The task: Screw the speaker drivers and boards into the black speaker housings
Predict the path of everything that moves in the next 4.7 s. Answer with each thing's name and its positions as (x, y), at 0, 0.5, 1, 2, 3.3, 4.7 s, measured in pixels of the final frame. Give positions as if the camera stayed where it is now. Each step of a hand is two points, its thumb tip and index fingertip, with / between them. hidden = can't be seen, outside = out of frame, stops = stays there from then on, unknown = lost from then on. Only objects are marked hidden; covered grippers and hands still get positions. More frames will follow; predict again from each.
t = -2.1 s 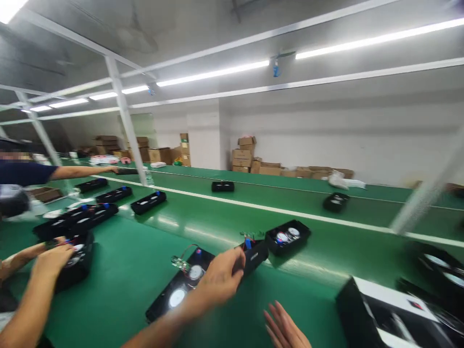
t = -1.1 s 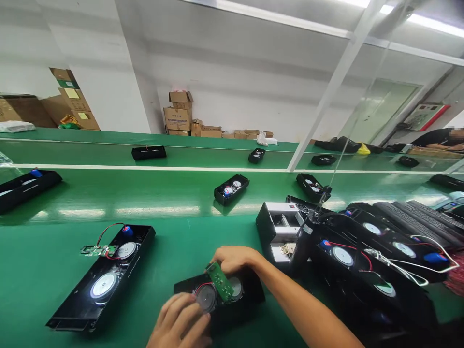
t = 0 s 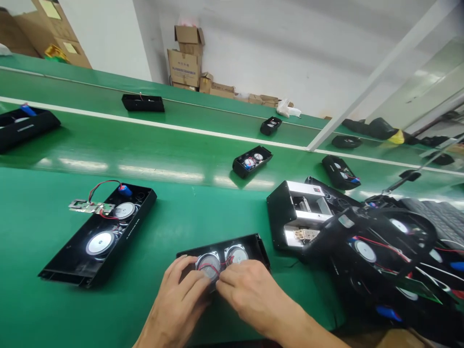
black speaker housing: (223, 263) (224, 265) (224, 248) (225, 249) (231, 257) (230, 259)
black electric screwdriver: (330, 237) (330, 237) (330, 237) (330, 237) (430, 251) hidden
left hand: (204, 287)/(211, 285) (204, 286)/(211, 287) (210, 271)/(198, 265) (213, 273)/(199, 261) (214, 270)/(214, 274) (217, 270)/(218, 276)
right hand: (221, 286)/(227, 297) (235, 291)/(221, 298) (223, 268)/(214, 261) (216, 270)/(212, 263) (368, 227)/(388, 225) unknown

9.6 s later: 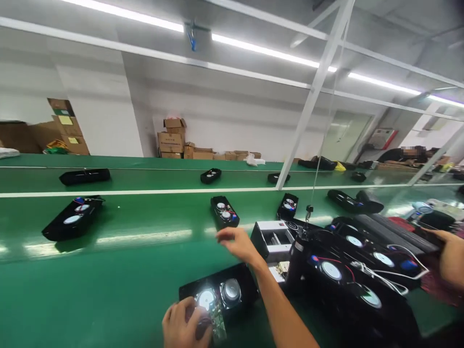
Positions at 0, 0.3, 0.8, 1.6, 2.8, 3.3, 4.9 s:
black speaker housing: (219, 297) (218, 295) (219, 295) (220, 298) (218, 291) (219, 291) (222, 314)
black electric screwdriver: (297, 263) (297, 263) (297, 263) (297, 263) (297, 263) (297, 263) (341, 255)
left hand: (198, 318)/(201, 315) (199, 317)/(201, 318) (195, 316)/(200, 303) (202, 325)/(210, 318) (212, 306)/(207, 284) (213, 305)/(205, 287) (204, 340)/(207, 331)
right hand: (226, 245)/(218, 239) (221, 324)/(212, 312) (230, 308)/(223, 321) unknown

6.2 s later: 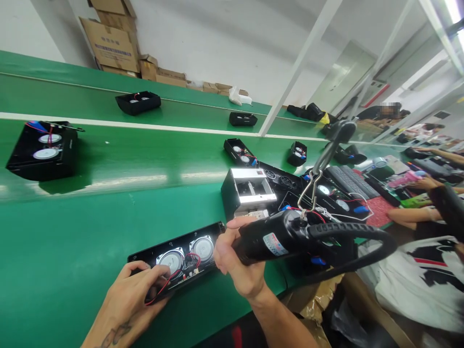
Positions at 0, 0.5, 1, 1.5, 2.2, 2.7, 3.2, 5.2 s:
black speaker housing: (180, 261) (178, 261) (176, 262) (174, 263) (153, 266) (144, 265) (146, 274) (187, 150)
black speaker housing: (45, 151) (45, 151) (45, 151) (45, 151) (45, 151) (45, 151) (45, 151) (107, 241)
black electric screwdriver: (267, 240) (240, 248) (341, 213) (292, 244) (199, 261) (181, 272) (189, 241) (266, 216)
right hand: (220, 245)/(230, 228) (196, 260)/(208, 247) (285, 205)/(302, 195) (237, 246)/(249, 226) (145, 279)/(156, 257) (128, 297)/(134, 295) (142, 264)/(165, 237) (155, 250)/(151, 224)

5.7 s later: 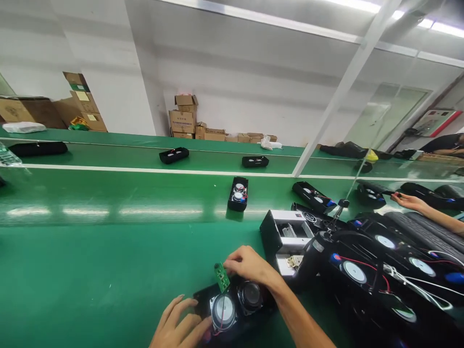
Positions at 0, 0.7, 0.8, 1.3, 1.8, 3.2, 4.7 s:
black speaker housing: (233, 305) (235, 297) (237, 298) (237, 296) (233, 283) (235, 289) (238, 297)
black electric screwdriver: (310, 261) (310, 261) (310, 261) (310, 261) (310, 261) (310, 261) (356, 264)
right hand: (230, 270)/(222, 272) (244, 329)/(237, 341) (247, 330)/(241, 344) (244, 339)/(233, 320) (231, 298)/(226, 285) (229, 306)/(224, 293) (317, 255)/(324, 251)

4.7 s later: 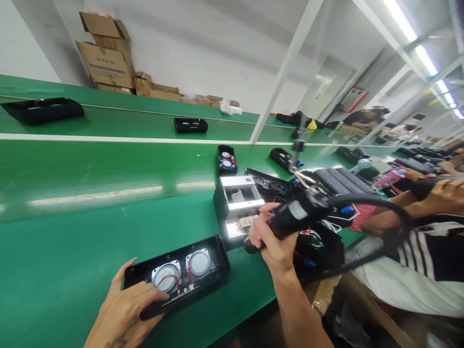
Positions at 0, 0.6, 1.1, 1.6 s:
black electric screwdriver: (289, 219) (261, 251) (248, 274) (303, 209)
left hand: (161, 299)/(162, 300) (162, 297)/(163, 301) (161, 300)/(164, 301) (170, 292)/(168, 291)
right hand: (255, 218)/(262, 212) (220, 256)/(225, 248) (195, 283)/(204, 273) (275, 200)/(288, 198)

